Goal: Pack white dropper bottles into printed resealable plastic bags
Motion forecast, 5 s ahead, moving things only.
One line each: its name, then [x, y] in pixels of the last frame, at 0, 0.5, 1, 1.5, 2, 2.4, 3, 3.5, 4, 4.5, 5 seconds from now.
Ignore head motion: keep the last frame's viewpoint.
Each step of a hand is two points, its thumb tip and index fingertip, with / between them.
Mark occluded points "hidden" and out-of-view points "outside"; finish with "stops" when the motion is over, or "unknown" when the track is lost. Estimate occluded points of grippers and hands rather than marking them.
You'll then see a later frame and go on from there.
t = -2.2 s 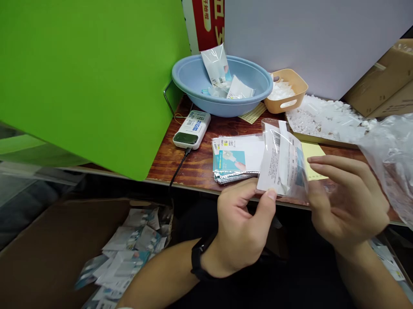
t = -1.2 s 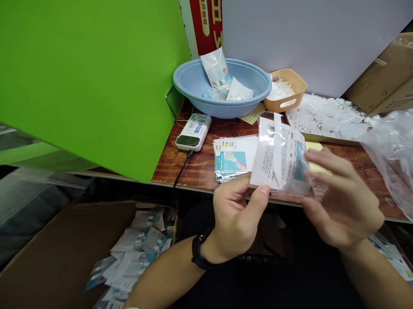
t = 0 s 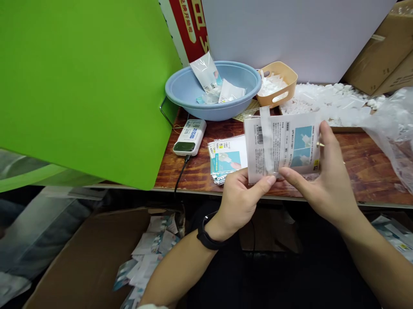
filled printed plastic bag: [283, 148] [275, 144] [269, 141] [270, 144] [275, 143] [282, 148] [279, 149] [275, 148] [278, 145] [276, 154] [276, 160]
left hand: [278, 176]/[280, 171] [281, 173]/[280, 165] [277, 170]/[277, 164] [279, 172]/[280, 164] [274, 171]/[278, 165] [280, 174]/[287, 175] [281, 176]/[285, 175] [281, 176]/[283, 169] [282, 156]/[270, 150] [288, 169]/[285, 158] [278, 165]/[280, 155]
right hand: [278, 170]/[319, 119] [281, 174]/[279, 171] [279, 170]/[278, 170] [283, 164]/[284, 168] [290, 154]/[304, 130] [270, 169]/[315, 116] [272, 169]/[303, 120] [280, 161]/[301, 120] [273, 160]/[306, 116] [274, 163]/[297, 126] [280, 158]/[294, 128]

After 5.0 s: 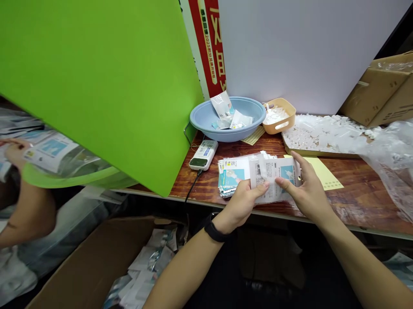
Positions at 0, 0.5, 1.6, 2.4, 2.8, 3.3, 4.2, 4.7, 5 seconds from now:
filled printed plastic bag: [273, 178] [272, 180] [275, 191] [279, 201] [274, 197] [275, 199] [279, 204] [278, 209] [301, 211]
left hand: [273, 182]/[277, 174] [272, 180]/[274, 172] [282, 199]/[284, 187] [285, 206]/[285, 193] [276, 186]/[279, 184] [277, 188]/[279, 188] [277, 197]/[279, 196] [276, 194]/[272, 200] unknown
right hand: [276, 176]/[289, 152] [282, 174]/[289, 155] [275, 182]/[282, 180] [276, 184]/[279, 192] [274, 189]/[277, 180] [281, 186]/[279, 191] [308, 161]/[300, 154] [289, 185]/[285, 189] [288, 203]/[280, 197]

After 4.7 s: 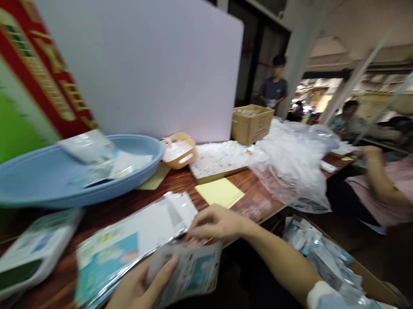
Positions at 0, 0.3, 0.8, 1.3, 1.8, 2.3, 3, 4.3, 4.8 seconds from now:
filled printed plastic bag: [187, 271] [202, 254] [208, 258] [203, 269] [200, 272] [207, 269] [133, 208] hidden hidden
right hand: [193, 234]/[192, 240] [192, 259]/[190, 251] [189, 247]/[197, 254] [180, 253]/[187, 260] [178, 254]/[184, 264] [177, 259]/[186, 268] [207, 200]/[202, 199] unknown

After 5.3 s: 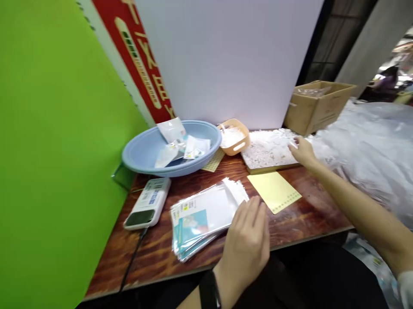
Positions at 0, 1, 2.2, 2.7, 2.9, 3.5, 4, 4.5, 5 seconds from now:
translucent white dropper bottle: hidden [235, 211] [215, 202] [215, 202] [215, 203] [219, 210] [230, 212] [235, 213] [245, 212]
small dropper nozzle tip: hidden hidden hidden [254, 159] [246, 182] [230, 204] [234, 204] [242, 212] [245, 211]
left hand: [262, 223]/[265, 204] [251, 206]/[247, 219] [231, 205]/[227, 192] [226, 204]/[222, 195] [223, 208]/[218, 199] [224, 216]/[226, 211] [228, 216]/[230, 213] [227, 217]/[232, 213] [232, 215]/[236, 214]
right hand: [286, 144]/[287, 138] [273, 148]/[276, 147] [259, 163]/[261, 162] [252, 158]/[256, 160] [243, 180]/[246, 177] [231, 208]/[231, 202] [231, 213]/[231, 212] [242, 205]/[249, 205] [248, 207]/[246, 206]

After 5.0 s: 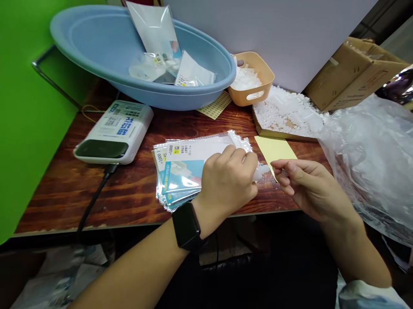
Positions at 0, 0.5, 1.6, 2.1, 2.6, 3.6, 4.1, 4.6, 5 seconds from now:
translucent white dropper bottle: [259, 173] [267, 174] [264, 167] [261, 169] [258, 172] [231, 164] [229, 163] [240, 172] [234, 163]
small white bottle cap: hidden hidden hidden hidden [334, 109] [273, 153] [265, 163] [261, 165] [279, 161]
left hand: [243, 172]/[248, 171] [251, 168]/[253, 168] [255, 162]/[266, 142] unknown
right hand: [285, 166]/[273, 165] [279, 170]/[281, 165] [313, 107]/[310, 109] [311, 120]/[314, 118] [329, 104]/[329, 104] [275, 155]/[266, 145] [249, 166]/[249, 162] [253, 164]/[252, 173] [283, 152]/[260, 167]

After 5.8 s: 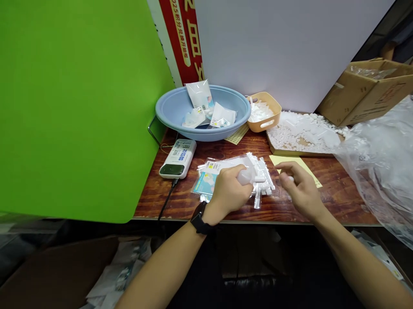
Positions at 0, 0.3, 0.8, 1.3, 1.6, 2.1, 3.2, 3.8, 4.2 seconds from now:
translucent white dropper bottle: [247, 176] [254, 186] [250, 185] [247, 180] [260, 198] [257, 182] [269, 176] [275, 183] [279, 186]
small white bottle cap: [290, 179] [266, 183] [260, 187] [259, 190] hidden hidden [281, 174] [285, 182] [290, 183]
left hand: [248, 184]/[249, 182] [255, 190]/[255, 192] [251, 191]/[249, 194] [251, 193]/[250, 193] [254, 194]/[255, 195] [248, 183]/[251, 185] [262, 177]/[263, 177] [271, 182]/[268, 181] [276, 183]/[270, 182]
right hand: [276, 176]/[273, 172] [261, 181]/[269, 200] [257, 187]/[262, 198] [258, 193]/[260, 196] [257, 185]/[264, 200] [285, 170]/[282, 163] [284, 179]/[280, 173] [290, 187]/[286, 183] [296, 179]/[293, 194]

